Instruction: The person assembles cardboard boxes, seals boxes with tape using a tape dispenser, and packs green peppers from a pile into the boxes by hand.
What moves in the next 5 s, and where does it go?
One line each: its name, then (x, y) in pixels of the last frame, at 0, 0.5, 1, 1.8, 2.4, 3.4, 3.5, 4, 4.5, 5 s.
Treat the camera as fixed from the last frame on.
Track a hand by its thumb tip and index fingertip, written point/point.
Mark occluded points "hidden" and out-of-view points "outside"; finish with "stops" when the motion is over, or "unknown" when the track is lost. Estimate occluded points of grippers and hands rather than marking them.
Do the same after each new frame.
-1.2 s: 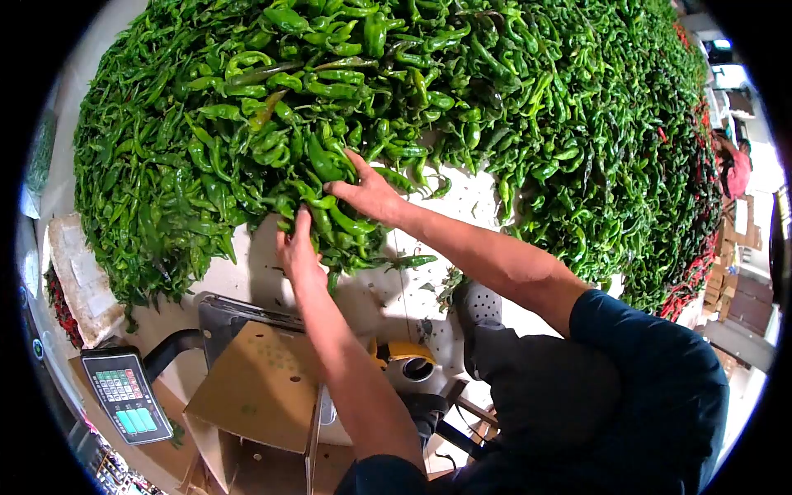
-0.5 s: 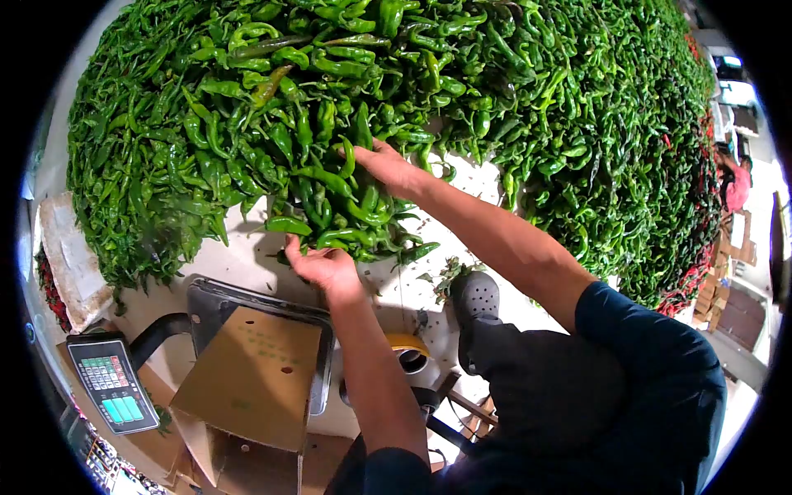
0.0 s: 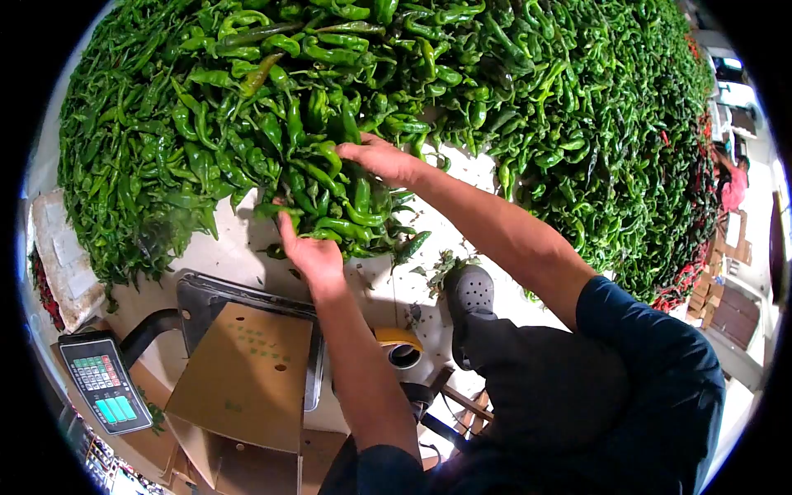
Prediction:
small bunch of green peppers: hidden hidden hidden (359, 230) (359, 230) (327, 221) (329, 222) (335, 226) (337, 233) (339, 240)
left hand: (281, 213)/(285, 191) (322, 222)/(304, 204) unknown
right hand: (333, 152)/(328, 146) (348, 175)/(343, 159) unknown

